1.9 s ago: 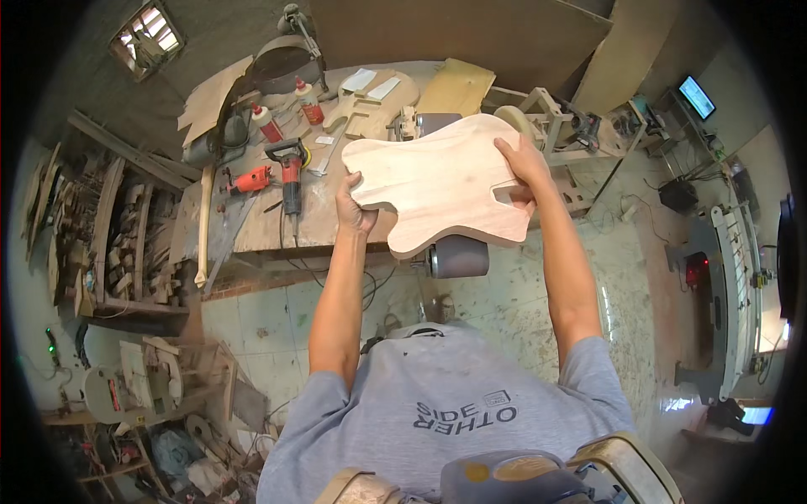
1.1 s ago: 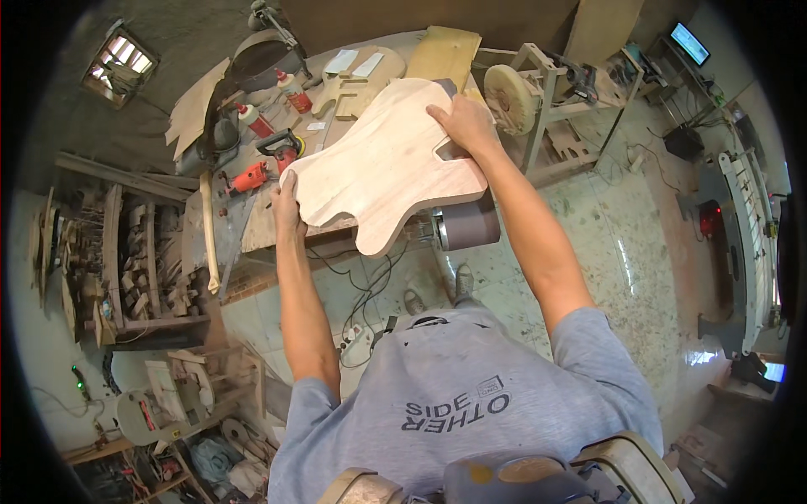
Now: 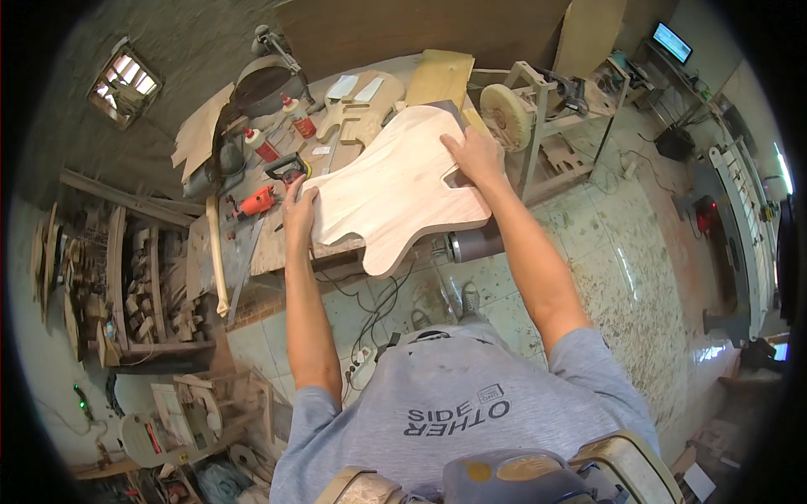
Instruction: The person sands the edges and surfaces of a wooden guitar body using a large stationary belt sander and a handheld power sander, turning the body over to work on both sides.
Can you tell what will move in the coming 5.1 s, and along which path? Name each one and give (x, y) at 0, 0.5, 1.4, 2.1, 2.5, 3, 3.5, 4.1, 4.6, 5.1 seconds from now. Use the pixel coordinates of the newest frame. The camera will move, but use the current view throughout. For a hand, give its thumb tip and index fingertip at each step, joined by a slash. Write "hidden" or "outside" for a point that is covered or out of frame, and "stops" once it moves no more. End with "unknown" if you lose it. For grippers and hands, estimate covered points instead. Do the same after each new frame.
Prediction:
wooden guitar body: (397, 184) (467, 174) (512, 165) (499, 163) (436, 175) (395, 192) (406, 190) (399, 192) (407, 188) (421, 187)
left hand: (315, 186)/(306, 178) (410, 136)/(383, 127) (467, 119)/(443, 102) (453, 124)/(431, 108) (388, 162)/(355, 160) (348, 203)/(334, 184) (362, 201)/(346, 178) (353, 200)/(339, 174) (359, 191)/(347, 169) (369, 186)/(359, 165)
right hand: (443, 139)/(468, 139) (525, 155)/(541, 161) (577, 181)/(579, 172) (570, 175)/(569, 174) (506, 142)/(505, 141) (450, 137)/(451, 135) (461, 135)/(463, 134) (458, 139)/(460, 138) (476, 139)/(477, 138) (492, 142)/(487, 140)

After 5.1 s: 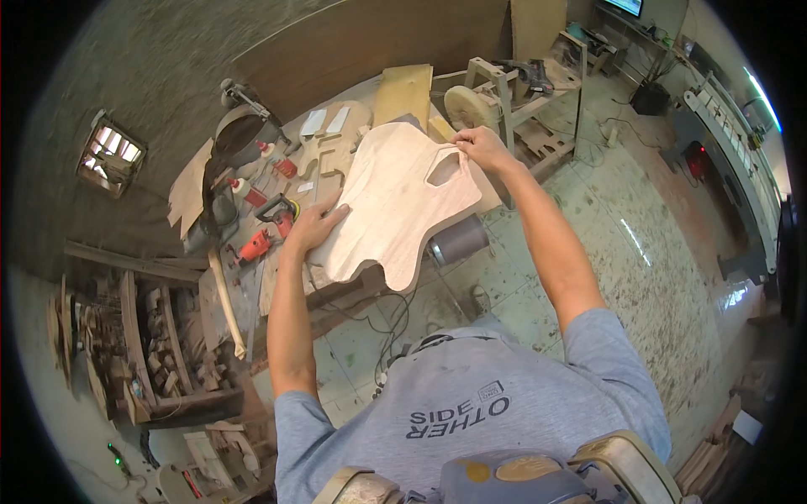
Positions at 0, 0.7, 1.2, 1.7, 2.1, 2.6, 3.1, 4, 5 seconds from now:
wooden guitar body: (398, 202) (397, 189) (468, 165) (485, 161) (475, 166) (491, 165) (499, 168) (460, 166) (371, 217)
left hand: (348, 211)/(338, 194) (343, 189)/(326, 190) (418, 142)/(399, 130) (443, 133)/(428, 120) (436, 136)/(420, 123) (455, 134)/(438, 119) (457, 128)/(445, 119) (414, 147)/(392, 136) (336, 220)/(319, 199)
right hand: (457, 144)/(452, 143) (467, 150)/(465, 148) (540, 167)/(536, 163) (561, 173)/(557, 171) (555, 174)/(552, 172) (573, 173)/(570, 170) (575, 186)/(573, 182) (538, 154)/(533, 152) (430, 154)/(424, 154)

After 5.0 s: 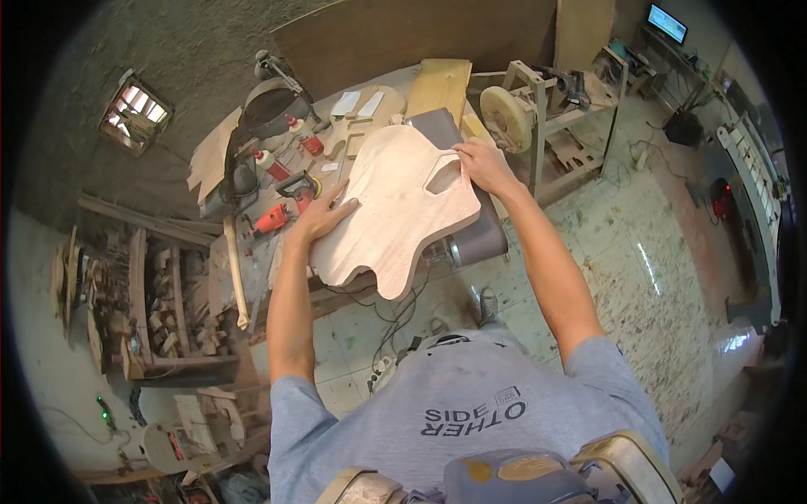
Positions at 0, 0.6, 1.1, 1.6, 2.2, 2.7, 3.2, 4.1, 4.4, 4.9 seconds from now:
wooden guitar body: (393, 207) (406, 200) (396, 201) (414, 198) (459, 191) (510, 176) (530, 169) (517, 169) (492, 169) (428, 185)
left hand: (358, 204)/(344, 180) (371, 200)/(356, 178) (356, 202)/(341, 181) (373, 197)/(358, 175) (421, 178)/(408, 158) (473, 145)/(454, 124) (495, 136)/(477, 115) (474, 130)/(459, 117) (446, 137)/(425, 124) (388, 170)/(363, 175)
right hand: (461, 152)/(455, 150) (471, 143)/(466, 139) (453, 140)/(447, 137) (475, 144)/(470, 138) (538, 161)/(534, 156) (593, 197)/(586, 192) (608, 194)/(604, 190) (595, 191)/(590, 187) (573, 178)/(570, 179) (508, 153)/(507, 156)

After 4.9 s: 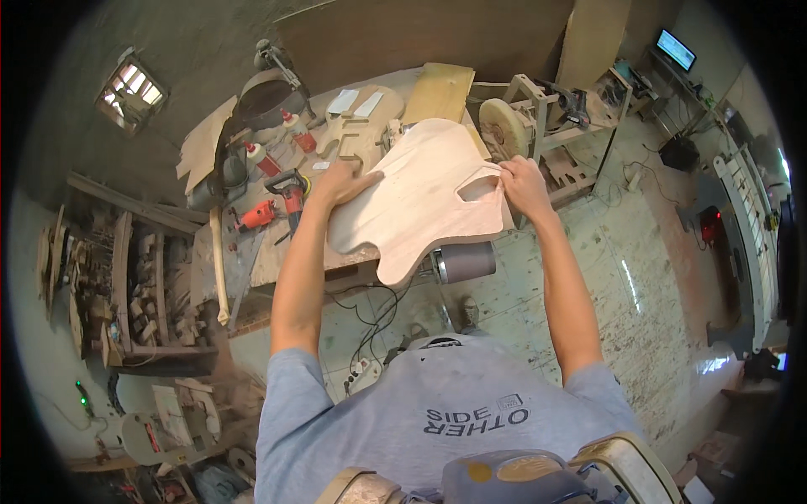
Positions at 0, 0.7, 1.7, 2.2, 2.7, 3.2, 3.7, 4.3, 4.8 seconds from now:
wooden guitar body: (420, 197) (379, 206) (395, 211) (440, 206) (491, 189) (529, 192) (490, 185) (405, 200) (402, 209)
left hand: (380, 177)/(354, 179) (340, 204)/(331, 192) (353, 218)/(340, 194) (390, 197)/(376, 184) (444, 159)/(429, 137) (494, 156)/(481, 131) (448, 158)/(430, 135) (365, 183)/(351, 180) (360, 186)/(357, 188)
right hand: (504, 170)/(503, 173) (457, 158)/(453, 155) (467, 158)/(463, 152) (519, 176)/(511, 172) (568, 211)/(561, 204) (601, 228)/(595, 220) (569, 203)/(562, 198) (489, 169)/(486, 169) (488, 180)/(483, 177)

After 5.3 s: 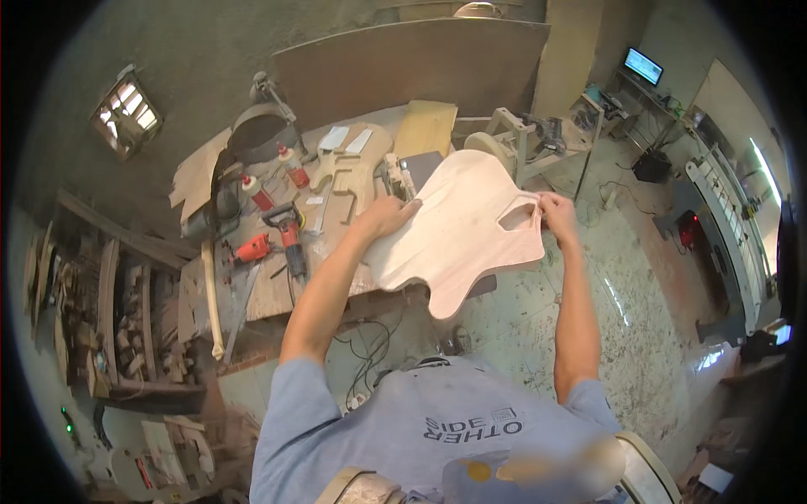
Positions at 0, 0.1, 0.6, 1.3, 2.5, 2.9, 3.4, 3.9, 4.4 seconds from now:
wooden guitar body: (456, 229) (451, 223) (354, 167) (356, 163) (341, 179) (346, 174) (343, 175) (359, 195) (365, 188)
left hand: (414, 201)/(399, 212) (405, 196)/(398, 210) (385, 206)/(437, 232) (383, 180)/(459, 193) (364, 194)/(433, 200) (375, 195)/(434, 204) (370, 190)/(430, 198) (269, 192)/(323, 159) (297, 190)/(329, 159)
right hand: (538, 195)/(533, 195) (541, 167)/(534, 171) (547, 141)/(528, 140) (407, 298)/(407, 268) (407, 293)/(396, 267) (406, 293)/(393, 267) (405, 290)/(394, 264) (453, 265)/(430, 256) (481, 216)/(453, 230)

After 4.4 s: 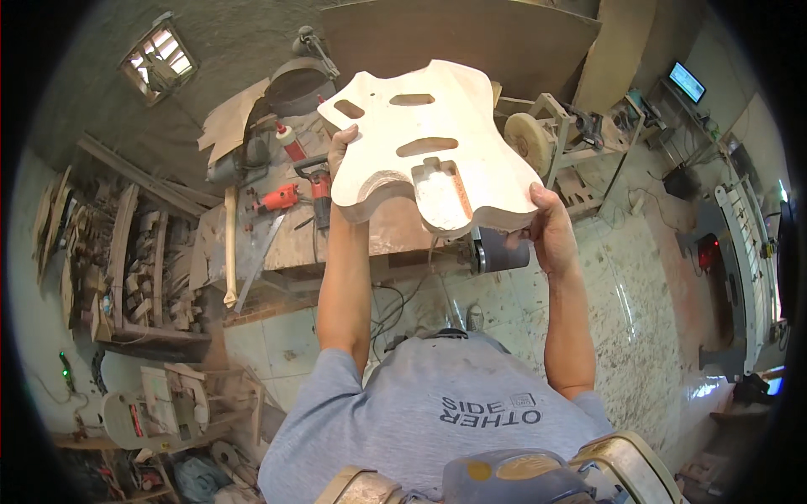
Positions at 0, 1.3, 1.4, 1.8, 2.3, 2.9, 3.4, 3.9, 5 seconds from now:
wooden guitar body: (424, 139) (401, 163) (365, 193) (266, 366) (320, 484) (298, 486) (279, 471) (268, 414) (248, 278)
left hand: (352, 131)/(387, 107) (312, 174)/(342, 130) (278, 213)/(300, 164) (234, 423)/(219, 393) outside outside/(289, 499) (276, 503)/(276, 486) (252, 446)/(254, 430) (224, 303)/(232, 289)
right hand: (537, 186)/(505, 196) (528, 190)/(506, 183) (508, 206)/(479, 201) (472, 338)/(464, 346) (512, 338)/(516, 340) (504, 393)/(508, 390) (470, 387)/(477, 381) (405, 366)/(408, 368) (345, 215)/(359, 221)

